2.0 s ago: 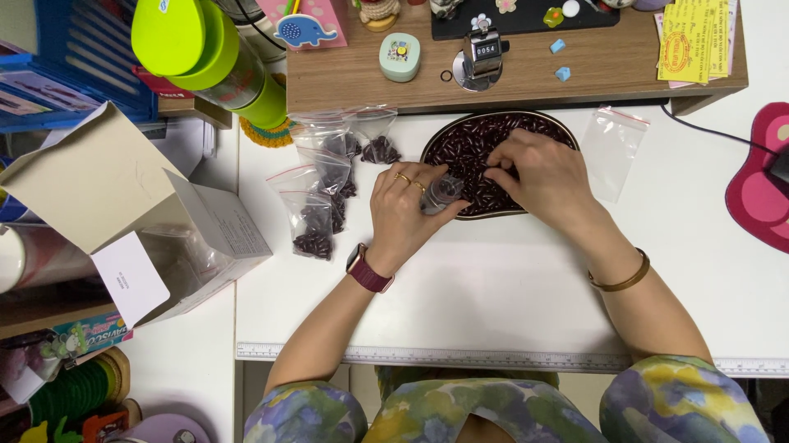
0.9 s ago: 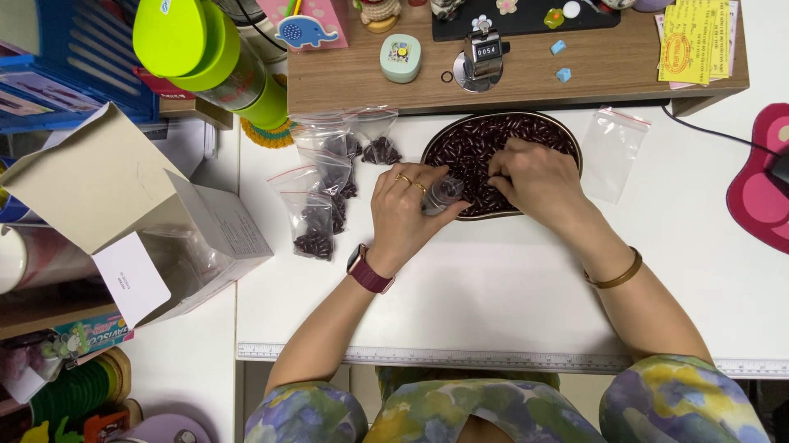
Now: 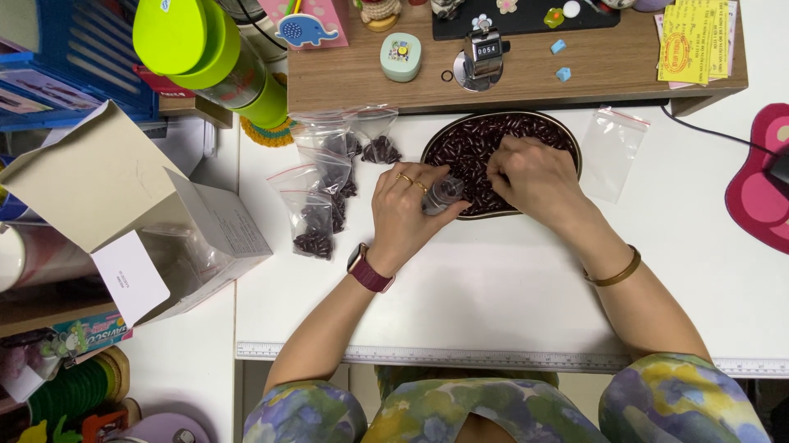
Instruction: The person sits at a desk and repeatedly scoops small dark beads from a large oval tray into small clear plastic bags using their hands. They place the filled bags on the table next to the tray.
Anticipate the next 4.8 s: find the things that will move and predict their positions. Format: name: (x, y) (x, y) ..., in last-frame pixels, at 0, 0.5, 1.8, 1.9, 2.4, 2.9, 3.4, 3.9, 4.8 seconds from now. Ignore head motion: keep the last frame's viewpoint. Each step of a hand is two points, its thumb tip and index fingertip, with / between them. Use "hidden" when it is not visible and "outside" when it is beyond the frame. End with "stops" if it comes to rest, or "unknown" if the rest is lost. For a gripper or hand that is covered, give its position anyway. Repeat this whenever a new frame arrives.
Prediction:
right hand: (497, 179)/(500, 175) (473, 183)/(470, 176) (494, 192)/(494, 189) (490, 185)/(493, 179) (488, 204)/(489, 195) (485, 197)/(484, 193) (489, 186)/(485, 174) (480, 177)/(481, 173) (509, 173)/(508, 169)

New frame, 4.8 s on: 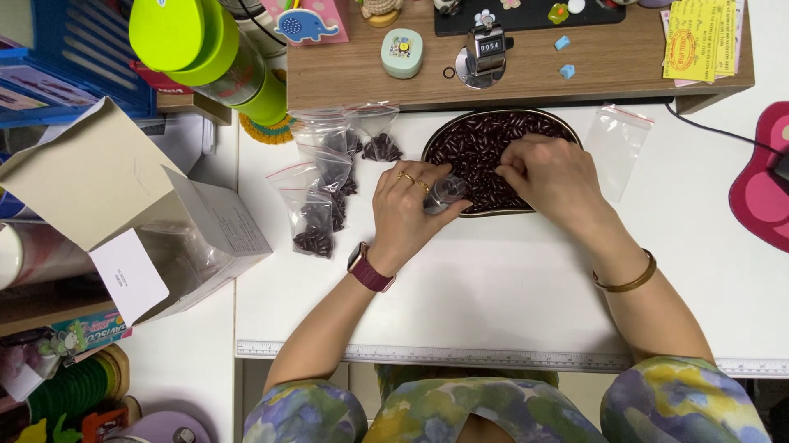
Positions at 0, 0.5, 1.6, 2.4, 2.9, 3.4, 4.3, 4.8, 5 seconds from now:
right hand: (510, 172)/(509, 168) (503, 185)/(502, 173) (497, 188)/(495, 176) (492, 193)/(490, 179) (477, 179)/(473, 177) (487, 184)/(488, 181) (470, 180)/(467, 172) (495, 190)/(497, 191) (486, 179)/(484, 177)

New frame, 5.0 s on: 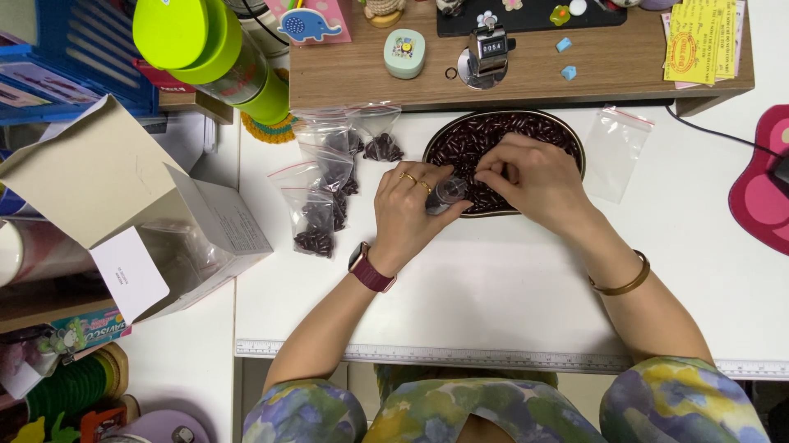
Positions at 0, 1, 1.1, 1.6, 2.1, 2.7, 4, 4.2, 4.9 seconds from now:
right hand: (486, 178)/(485, 176) (504, 184)/(507, 167) (506, 192)/(509, 175) (473, 180)/(467, 175) (498, 186)/(498, 182) (487, 179)/(487, 158) (486, 168)/(489, 166) (460, 177)/(455, 170) (498, 177)/(503, 171)

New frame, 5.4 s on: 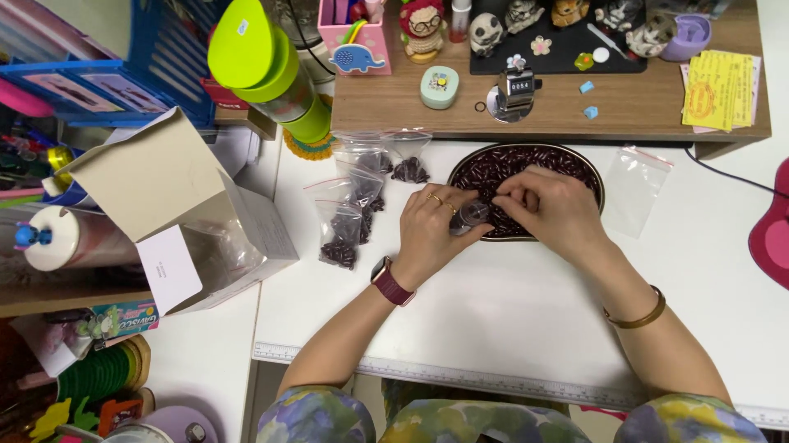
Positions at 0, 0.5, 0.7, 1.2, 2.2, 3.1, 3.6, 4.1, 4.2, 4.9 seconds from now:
small clear zip bag: (469, 217) (472, 216) (473, 215) (471, 216) (471, 216) (464, 214) (429, 218) (402, 191) (400, 180) (433, 156)
small clear zip bag: (636, 191) (636, 191) (636, 191) (636, 191) (636, 191) (636, 191) (636, 191) (636, 191) (636, 191) (624, 181)
left hand: (485, 228)/(474, 195) (486, 227)/(474, 195) (486, 227)/(475, 196) (485, 228)/(474, 197) (486, 228)/(474, 198) (482, 225)/(471, 195) (449, 220)/(432, 168) (387, 214)/(345, 181) (382, 213)/(349, 188) (459, 224)/(454, 211)
right hand: (508, 201)/(504, 194) (536, 202)/(537, 196) (516, 196)/(517, 192) (521, 210)/(521, 200) (503, 210)/(501, 202) (485, 214)/(486, 204) (442, 218)/(448, 215) (414, 185)/(422, 187) (412, 168)/(418, 169) (610, 193)/(630, 173)

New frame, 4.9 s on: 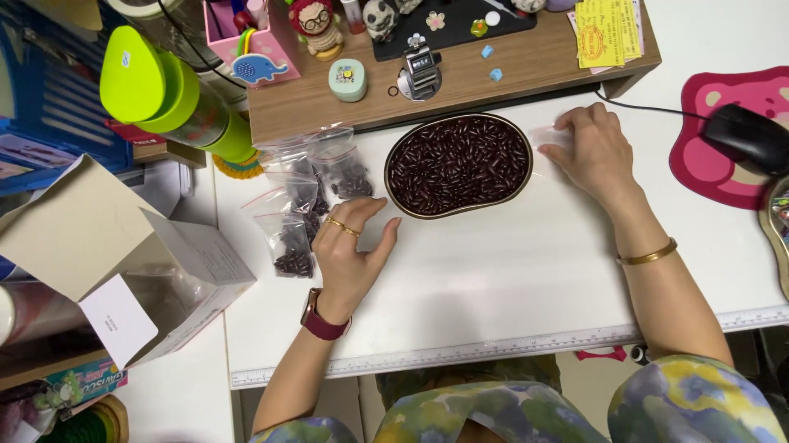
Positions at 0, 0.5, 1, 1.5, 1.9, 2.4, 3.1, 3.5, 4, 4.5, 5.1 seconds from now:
small clear zip bag: (551, 139) (459, 188) (420, 164) (410, 147) (422, 168) (416, 182) (424, 184) (419, 179) (428, 184) stops
left hand: (396, 215)/(387, 203) (437, 175)/(441, 178) (404, 172)/(390, 150) (419, 176)/(401, 152) (411, 180)/(405, 183) (443, 197)/(414, 138) (445, 196)/(422, 144) (439, 189)/(412, 145) (448, 202)/(423, 155) stops
right hand: (548, 152)/(563, 129) (460, 188)/(453, 193) (432, 153)/(448, 135) (425, 163)/(420, 165) (431, 173)/(434, 177) (433, 180)/(423, 173) (441, 182)/(419, 182) (453, 169)/(437, 164) (478, 170)/(479, 167) (469, 183)/(468, 170) (467, 187)/(465, 162)

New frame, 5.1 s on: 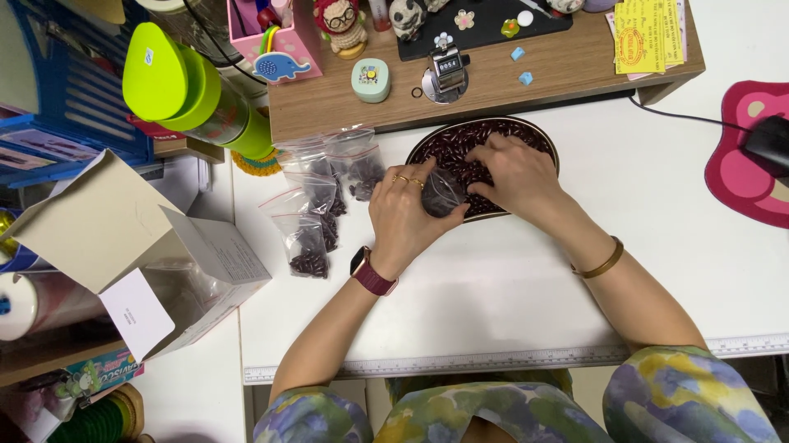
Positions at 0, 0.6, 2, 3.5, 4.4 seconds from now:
small clear zip bag: (443, 191) (439, 191) (392, 171) (429, 196) (431, 196)
left hand: (463, 209)/(433, 162) (459, 208)/(430, 162) (427, 189)/(397, 141) (448, 213)/(421, 171) (450, 214)/(424, 173)
right hand: (479, 189)/(477, 163) (473, 174)/(474, 168) (476, 184)/(478, 156) (450, 188)/(445, 179) (455, 182)/(454, 179)

